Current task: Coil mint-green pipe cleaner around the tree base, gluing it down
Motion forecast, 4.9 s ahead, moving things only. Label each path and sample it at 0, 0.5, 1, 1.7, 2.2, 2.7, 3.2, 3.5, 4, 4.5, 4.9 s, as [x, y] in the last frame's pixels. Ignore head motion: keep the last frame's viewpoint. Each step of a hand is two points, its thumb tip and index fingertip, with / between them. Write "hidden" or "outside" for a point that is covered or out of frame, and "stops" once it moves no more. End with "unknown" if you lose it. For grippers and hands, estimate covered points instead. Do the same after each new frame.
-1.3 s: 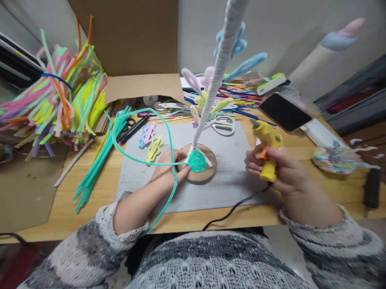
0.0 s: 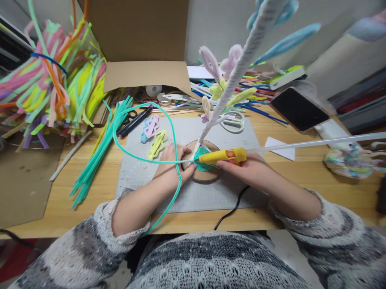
yellow hot glue gun: [226, 156] [226, 155] [229, 151] [226, 151] [229, 148] [227, 149] [229, 146] [230, 142] [228, 136] stops
right hand: [217, 164]/[212, 159] [216, 162]/[212, 158] [218, 159]/[215, 156] [216, 159]/[212, 154] [219, 154]/[216, 151] [218, 156]/[216, 154] [219, 153]/[218, 152] [221, 148]/[220, 150] [219, 143]/[221, 145] [218, 145]/[217, 146] [219, 146]/[218, 147]

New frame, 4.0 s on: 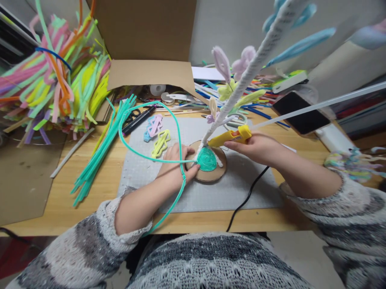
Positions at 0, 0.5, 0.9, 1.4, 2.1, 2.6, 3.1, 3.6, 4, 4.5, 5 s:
yellow hot glue gun: [233, 136] [233, 137] [233, 138] [235, 139] [242, 143] [241, 142] [244, 144] [248, 145] [247, 145] stops
right hand: [223, 144]/[224, 146] [223, 145]/[220, 147] [223, 147]/[221, 147] [225, 147]/[222, 147] [230, 151]/[230, 152] [230, 149]/[227, 150] [232, 152]/[231, 152] [236, 152]/[237, 154] [235, 153]/[235, 154] [238, 156]/[241, 159] [236, 155]/[235, 156]

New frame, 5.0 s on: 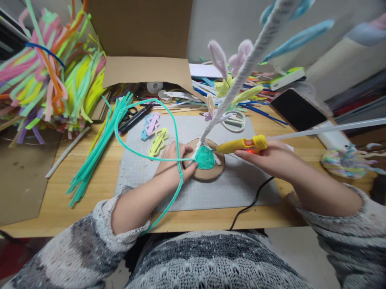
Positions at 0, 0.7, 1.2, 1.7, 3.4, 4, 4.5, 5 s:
long mint-green pipe cleaner: [159, 103] [159, 103] [159, 103] [159, 103] [172, 85] [221, 161] [266, 229] [243, 216]
yellow hot glue gun: [245, 145] [250, 150] [249, 152] [250, 156] [248, 148] [250, 143] stops
left hand: [195, 164]/[191, 152] [195, 164]/[191, 151] [195, 164]/[192, 152] [195, 163]/[192, 152] [178, 147]/[184, 140] unknown
right hand: [234, 153]/[233, 154] [239, 159]/[238, 159] [238, 159]/[236, 160] [239, 165]/[236, 164] [254, 163]/[250, 166] [194, 180]/[174, 171] [219, 164]/[215, 160] [213, 145]/[205, 141]

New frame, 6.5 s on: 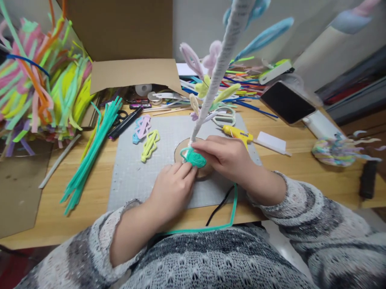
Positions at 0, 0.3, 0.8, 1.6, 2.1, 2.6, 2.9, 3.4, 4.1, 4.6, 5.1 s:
long mint-green pipe cleaner: [234, 209] [240, 205] [238, 206] [235, 209] [233, 207] [236, 207] [238, 207] [241, 208] [242, 209] [243, 207] [246, 206]
left hand: [194, 178]/[196, 172] [186, 168]/[186, 164] [186, 168]/[187, 161] [186, 168]/[187, 158] [186, 167]/[187, 157] [187, 163]/[187, 156] [187, 156]/[187, 152] [187, 155]/[190, 149] [189, 154]/[191, 149] [189, 151]/[192, 148] [189, 150]/[193, 145]
right hand: [199, 150]/[190, 147] [202, 143]/[199, 141] [201, 143]/[196, 142] [199, 143]/[192, 140] [202, 144]/[192, 144] [201, 146]/[190, 147] [201, 145]/[192, 146] [204, 142]/[200, 140] [200, 147]/[198, 149] [201, 150]/[200, 150] [206, 148]/[202, 147]

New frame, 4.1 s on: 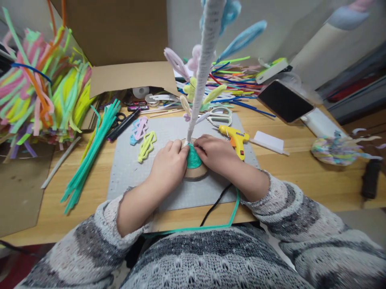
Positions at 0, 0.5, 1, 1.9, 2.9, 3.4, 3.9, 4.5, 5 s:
long mint-green pipe cleaner: [236, 209] [236, 206] [239, 205] [238, 207] [240, 208] [240, 209] [239, 215] [235, 220] [235, 221]
left hand: [185, 155]/[186, 150] [184, 152]/[188, 148] [184, 151]/[189, 146] [186, 150]/[189, 146] [195, 160]/[198, 153] [195, 160]/[200, 152] [193, 160]/[199, 151] [190, 160]/[199, 152] unknown
right hand: [195, 147]/[194, 149] [196, 150]/[195, 150] [201, 149]/[197, 147] [206, 158]/[197, 155] [205, 160]/[203, 163] [205, 159]/[200, 161] [207, 168]/[199, 168] [207, 170]/[199, 161] [208, 169]/[201, 161]

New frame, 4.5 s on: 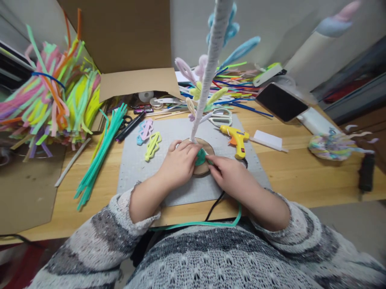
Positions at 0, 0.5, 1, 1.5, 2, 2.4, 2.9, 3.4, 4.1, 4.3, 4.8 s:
right hand: [211, 166]/[203, 159] [212, 166]/[205, 159] [210, 165]/[206, 160] [213, 166]/[207, 163] [211, 167]/[206, 167] [214, 154]/[205, 152] [215, 155]/[207, 157] stops

